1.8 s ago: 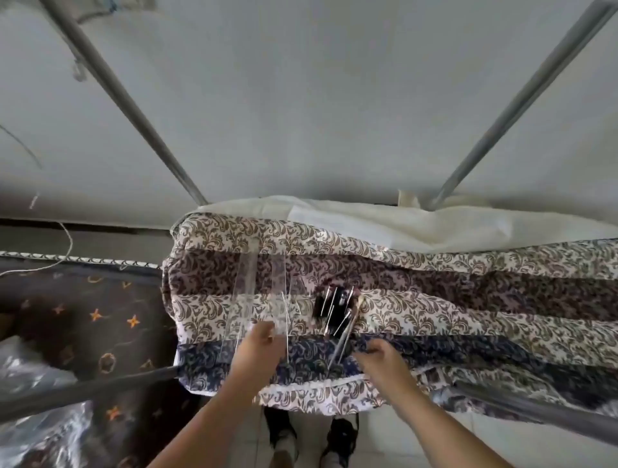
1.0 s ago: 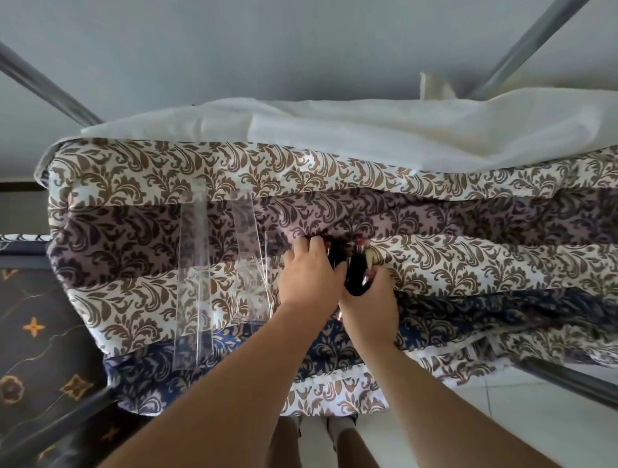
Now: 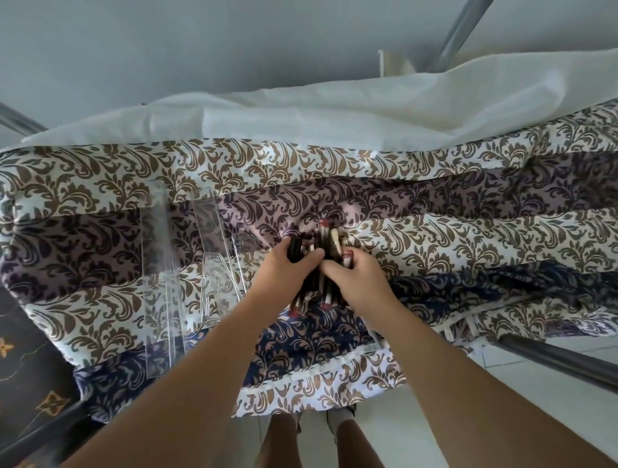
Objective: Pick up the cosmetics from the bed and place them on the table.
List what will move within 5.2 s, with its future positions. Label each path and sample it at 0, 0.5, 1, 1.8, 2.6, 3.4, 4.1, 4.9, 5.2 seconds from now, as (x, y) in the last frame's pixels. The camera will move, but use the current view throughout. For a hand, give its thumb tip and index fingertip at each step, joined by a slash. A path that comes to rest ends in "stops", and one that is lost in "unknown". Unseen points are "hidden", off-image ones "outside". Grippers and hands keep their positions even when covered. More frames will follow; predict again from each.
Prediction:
bunch of black lipsticks: (303, 270) (269, 275) hidden hidden hidden hidden hidden hidden hidden
bunch of lipsticks and makeup brushes: (334, 262) (379, 264) hidden hidden hidden hidden hidden hidden hidden
left hand: (320, 246)/(314, 248) (290, 238)/(285, 240) unknown
right hand: (321, 262)/(322, 269) (354, 250)/(357, 259) unknown

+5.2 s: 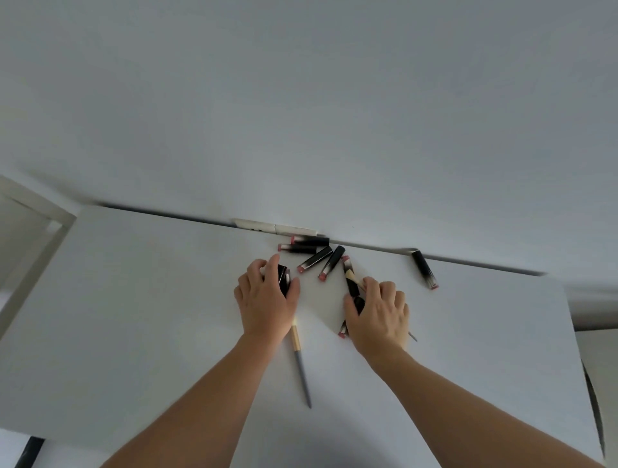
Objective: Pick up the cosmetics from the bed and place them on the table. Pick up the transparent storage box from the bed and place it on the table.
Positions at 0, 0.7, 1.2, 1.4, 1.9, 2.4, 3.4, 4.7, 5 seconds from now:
bunch of black lipsticks: (283, 279) (286, 286) (280, 291) stops
bunch of lipsticks and makeup brushes: (353, 292) (354, 300) (370, 307) stops
left hand: (293, 282)/(275, 260) (295, 279)/(267, 257) (275, 283)/(253, 261) (307, 321)/(300, 295) outside outside unknown
right hand: (351, 295)/(364, 286) (369, 285)/(382, 277) (387, 295)/(387, 284) (433, 318)/(424, 308) outside outside unknown

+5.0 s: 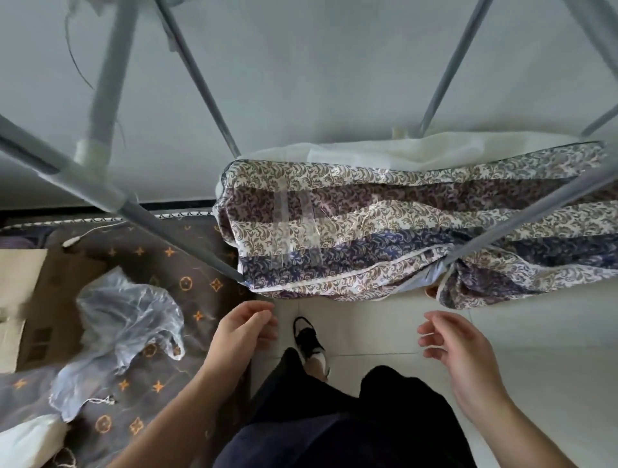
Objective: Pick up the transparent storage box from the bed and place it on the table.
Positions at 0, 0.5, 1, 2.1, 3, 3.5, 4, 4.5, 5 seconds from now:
pair of long clear trays: (281, 220) (281, 220) (284, 216) (299, 236) outside outside hidden hidden hidden
single long clear tray: (310, 227) (310, 227) (308, 223) (388, 261) outside hidden hidden hidden hidden
clear plastic side panel: hidden hidden (307, 231) (365, 276) outside hidden hidden hidden hidden
clear plastic side panel: hidden hidden (310, 233) (372, 285) outside hidden hidden hidden hidden
left hand: (264, 314)/(274, 310) (282, 230)/(281, 229) (297, 229)/(280, 229) (301, 260)/(299, 253) outside outside unknown
right hand: (429, 319)/(422, 321) (341, 221)/(341, 222) (301, 229)/(319, 222) (368, 266)/(370, 263) outside unknown

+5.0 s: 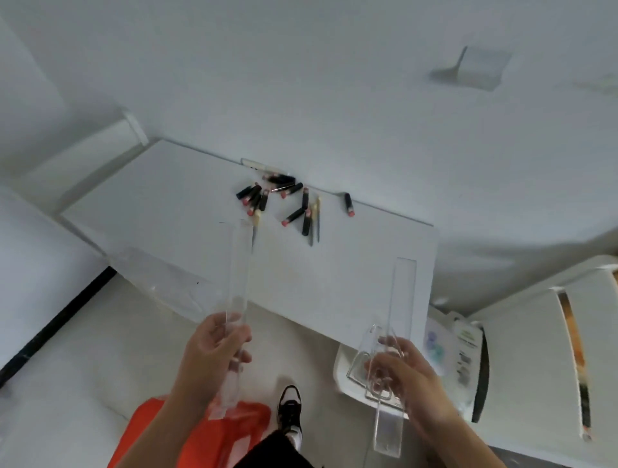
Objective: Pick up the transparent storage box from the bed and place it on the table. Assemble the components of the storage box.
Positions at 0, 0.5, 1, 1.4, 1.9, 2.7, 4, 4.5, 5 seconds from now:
pair of long clear trays: (232, 314) (252, 252) (227, 227) (223, 203) (218, 202) (222, 193) (203, 196) stops
single long clear tray: (397, 355) (371, 274) (325, 239) (296, 221) (281, 219) (279, 228) (281, 212) (304, 224) (318, 231)
clear plastic side panel: (372, 365) (355, 289) (312, 249) (288, 228) (272, 225) (272, 228) (264, 219) (274, 234) (281, 234)
clear plastic side panel: (385, 374) (362, 295) (319, 252) (293, 237) (277, 231) (260, 233) (260, 210) (281, 219) (294, 234)
left hand: (246, 329)/(242, 323) (263, 251)/(261, 250) (235, 218)/(231, 217) (222, 197)/(218, 195) (221, 201)/(212, 193) (226, 204)/(218, 170) (272, 199)/(273, 209) (276, 215)/(281, 207) (280, 237)/(291, 215)
right hand: (376, 360)/(374, 346) (354, 283)/(356, 272) (312, 242)/(313, 236) (284, 225)/(291, 220) (271, 222)/(286, 209) (267, 228)/(281, 209) (274, 199)/(277, 191) (300, 204)/(298, 206) (309, 216)/(313, 215)

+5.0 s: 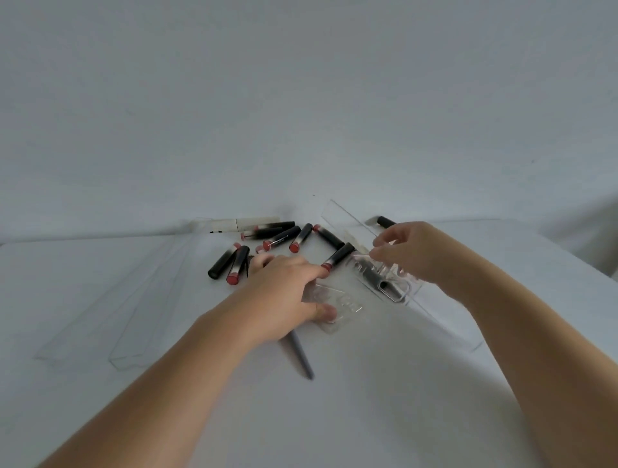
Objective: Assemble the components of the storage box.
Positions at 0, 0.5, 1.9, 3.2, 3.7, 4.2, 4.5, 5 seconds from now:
single long clear tray: (401, 270) (372, 252) (349, 230) (344, 246) (338, 209) (339, 185) (342, 192) (331, 181)
clear plastic side panel: (333, 307) (339, 305) (273, 233) (268, 238) (241, 250) (249, 265) (250, 268) (245, 264)
clear plastic side panel: (386, 280) (441, 344) (441, 344) (441, 344) (441, 344) (453, 351) (459, 348) (439, 260)
left hand: (342, 308)/(332, 264) (348, 320)/(335, 277) (276, 202)/(291, 217) (274, 212)/(279, 232) (237, 213)/(249, 221) (238, 223)/(252, 227) (242, 226)/(256, 231) (232, 220)/(247, 225)
right hand: (370, 251)/(373, 249) (365, 250)/(364, 240) (344, 246)/(353, 226) (335, 268)/(342, 249) (434, 243)/(437, 249) (408, 343)/(445, 324) (429, 324)/(421, 302) (475, 291)/(418, 245)

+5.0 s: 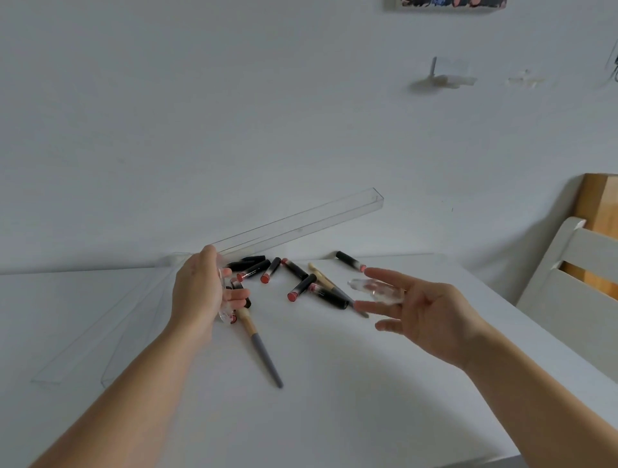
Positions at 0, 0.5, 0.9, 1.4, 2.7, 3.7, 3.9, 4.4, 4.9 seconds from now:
single long clear tray: (297, 225) (301, 231) (305, 233) (315, 252) (312, 260) (313, 274) (310, 289) (309, 309) (301, 303)
clear plastic side panel: (224, 294) (224, 292) (227, 295) (229, 292) (222, 294) (210, 328) (206, 346) (202, 367) (196, 348)
clear plastic side panel: (377, 289) (392, 267) (390, 292) (390, 292) (399, 293) (408, 311) (415, 319) (415, 343) (404, 340)
left hand: (214, 256)/(226, 260) (216, 257)/(227, 261) (219, 254)/(229, 259) (227, 250)/(237, 259) (220, 253)/(225, 266) (213, 267)/(212, 290) (206, 287)/(208, 313) (204, 308)/(203, 338) (154, 294)/(147, 277)
right hand: (404, 311)/(364, 277) (389, 261)/(366, 266) (390, 272)/(373, 267) (386, 281)/(385, 254) (397, 254)/(378, 265) (400, 266)/(385, 281) (399, 273)/(386, 291) (396, 292)/(388, 313) (388, 292)/(388, 316)

